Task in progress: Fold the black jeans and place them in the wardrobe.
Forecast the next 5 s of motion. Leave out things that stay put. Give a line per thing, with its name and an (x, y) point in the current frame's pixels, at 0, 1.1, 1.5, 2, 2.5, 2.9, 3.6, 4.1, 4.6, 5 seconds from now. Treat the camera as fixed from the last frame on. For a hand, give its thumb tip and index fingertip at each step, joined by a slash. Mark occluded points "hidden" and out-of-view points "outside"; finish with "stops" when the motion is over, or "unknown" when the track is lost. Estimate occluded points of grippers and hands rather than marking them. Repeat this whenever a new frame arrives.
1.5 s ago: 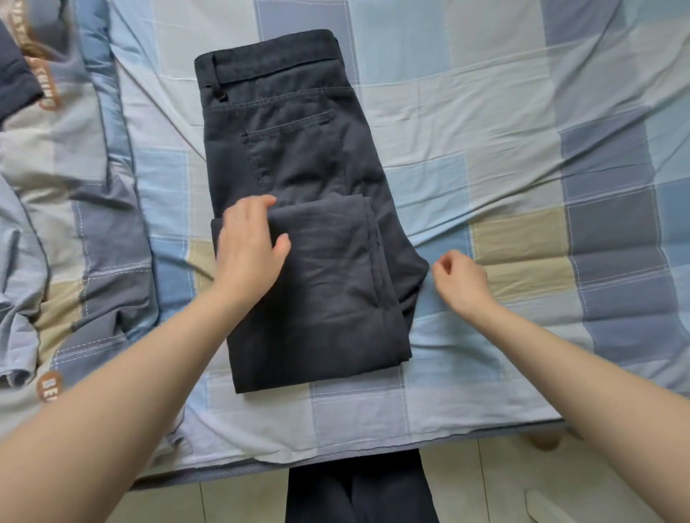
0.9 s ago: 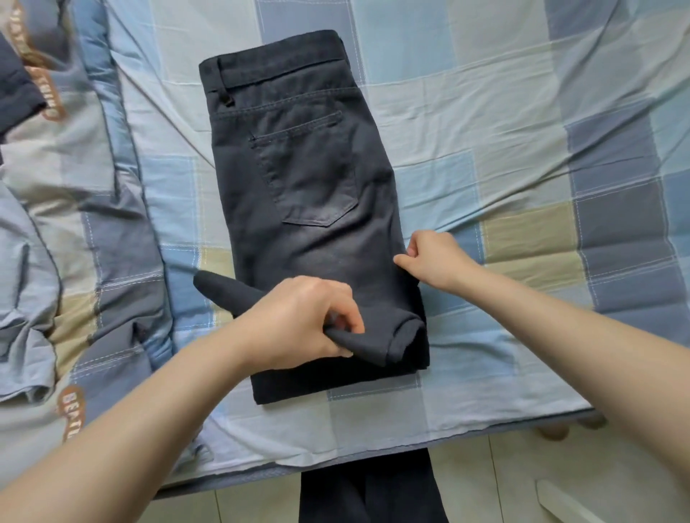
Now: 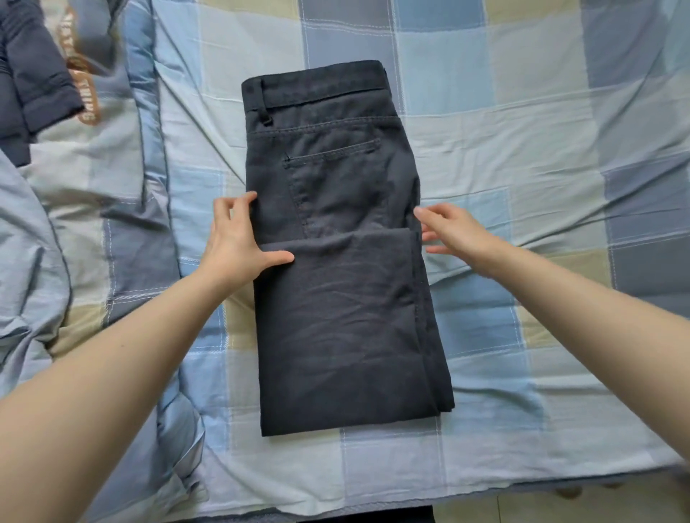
black jeans: (340, 248) (341, 248) (344, 272) (328, 188) (336, 221) (340, 234) outside hidden hidden hidden
left hand: (293, 257)/(253, 193) (280, 290)/(321, 295) (274, 288)/(303, 275) (261, 244)/(261, 245) (295, 241)/(259, 205) (298, 259)/(269, 229) outside unknown
right hand: (415, 209)/(415, 217) (414, 274)/(370, 301) (397, 257)/(382, 258) (412, 209)/(410, 203) (392, 219)/(413, 177) (396, 239)/(415, 201) outside unknown

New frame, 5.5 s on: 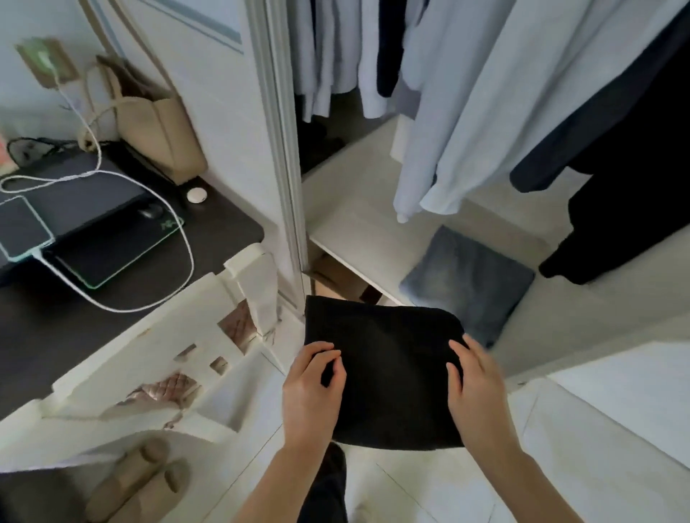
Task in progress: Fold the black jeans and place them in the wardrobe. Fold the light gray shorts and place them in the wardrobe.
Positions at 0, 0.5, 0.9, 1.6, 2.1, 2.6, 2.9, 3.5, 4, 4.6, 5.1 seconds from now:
black jeans: (388, 372) (482, 262) (477, 273) (473, 280) (474, 283) (474, 283) (474, 283) hidden hidden hidden hidden
left hand: (336, 362)/(340, 353) (439, 260)/(438, 245) (426, 288)/(444, 264) (412, 285)/(437, 275) (396, 310)/(417, 288) (378, 410)/(381, 388) outside unknown
right hand: (452, 367)/(452, 347) (506, 300)/(522, 276) (470, 322)/(492, 284) (482, 344)/(486, 307) (454, 351)/(470, 318) (420, 426)/(416, 389) outside/(322, 522) outside unknown

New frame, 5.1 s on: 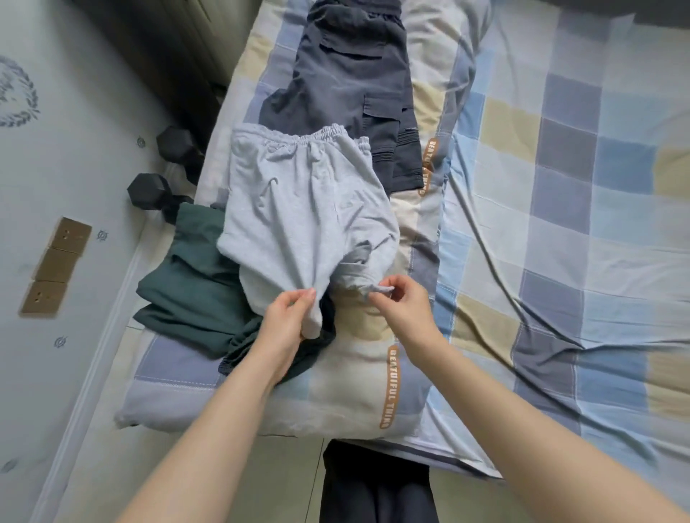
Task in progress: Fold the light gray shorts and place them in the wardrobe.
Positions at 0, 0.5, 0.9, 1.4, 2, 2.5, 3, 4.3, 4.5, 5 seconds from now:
light gray drawstring shorts: (307, 210) (372, 364) (444, 465) outside outside outside outside outside outside outside
left hand: (311, 287)/(320, 292) (411, 520)/(431, 493) outside outside unknown
right hand: (368, 296)/(376, 292) (481, 359)/(412, 389) (612, 483)/(580, 453) outside unknown

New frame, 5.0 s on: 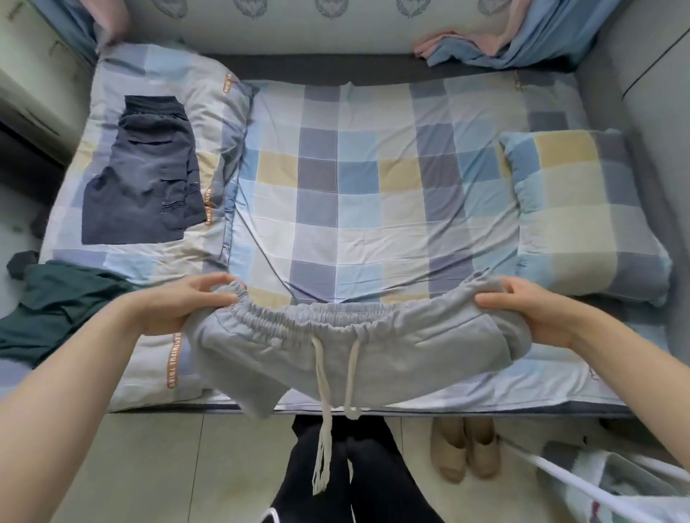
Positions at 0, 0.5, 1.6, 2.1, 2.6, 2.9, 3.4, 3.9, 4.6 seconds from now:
light gray drawstring shorts: (350, 347) (343, 327) (338, 272) (339, 267) (339, 269) (339, 271) (330, 268) (310, 267) (296, 270)
left hand: (236, 301)/(247, 294) (286, 277)/(288, 270) (343, 345)/(340, 347) (316, 264)/(320, 268) (346, 291)/(351, 277) (369, 305)/(372, 300) (370, 301)/(375, 292) (310, 297)/(315, 295) (247, 316)/(243, 312)
right hand: (473, 304)/(457, 301) (405, 265)/(409, 275) (360, 310)/(340, 301) (350, 301)/(344, 291) (402, 289)/(405, 282) (410, 308)/(419, 304) (397, 252)/(397, 256) (351, 208)/(352, 209) (290, 217)/(291, 221)

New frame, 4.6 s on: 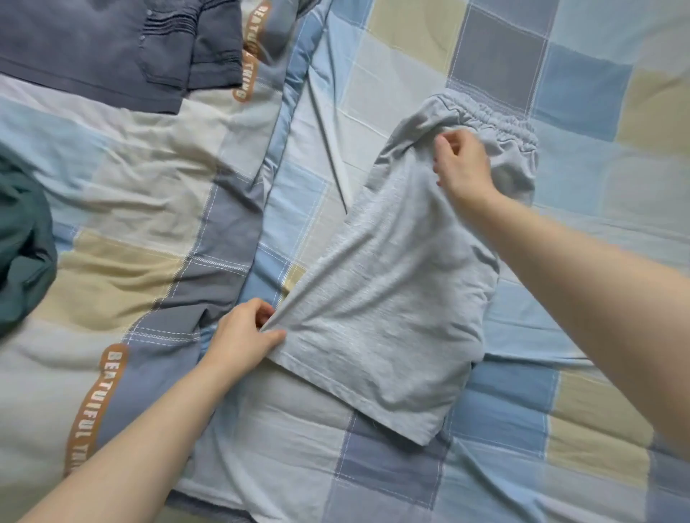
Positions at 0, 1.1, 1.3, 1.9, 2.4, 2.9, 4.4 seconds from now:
light gray drawstring shorts: (415, 270) (441, 291) (446, 293) (429, 280) (435, 289) (453, 298) (467, 346)
left hand: (283, 331)/(275, 318) (411, 425)/(417, 384) (522, 482)/(480, 417) (409, 489)/(409, 479) (329, 362)/(371, 358) (385, 364)/(400, 375) (381, 319)/(386, 334)
right hand: (440, 139)/(433, 149) (494, 409)/(503, 398) (484, 408)/(489, 405) (484, 402)/(457, 386) (480, 384)/(464, 385) (505, 370)/(488, 379) (540, 370)/(534, 364)

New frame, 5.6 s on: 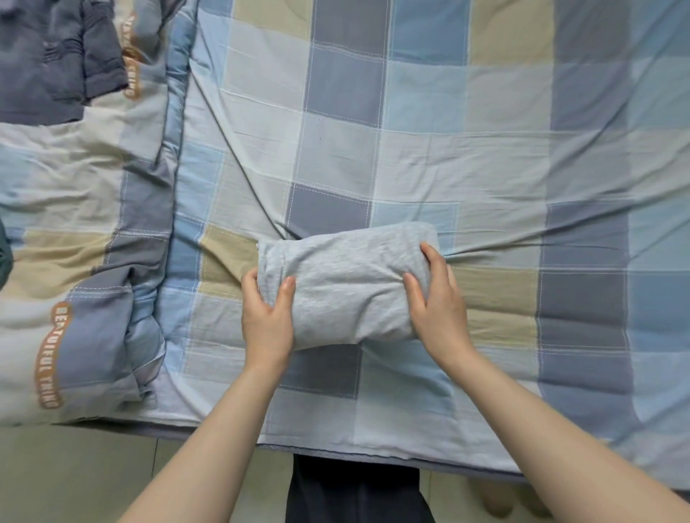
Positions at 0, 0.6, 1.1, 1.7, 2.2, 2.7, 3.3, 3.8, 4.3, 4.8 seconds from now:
light gray drawstring shorts: (347, 286) outside hidden hidden hidden hidden hidden hidden hidden hidden
left hand: (288, 277)/(272, 269) outside/(304, 398) unknown

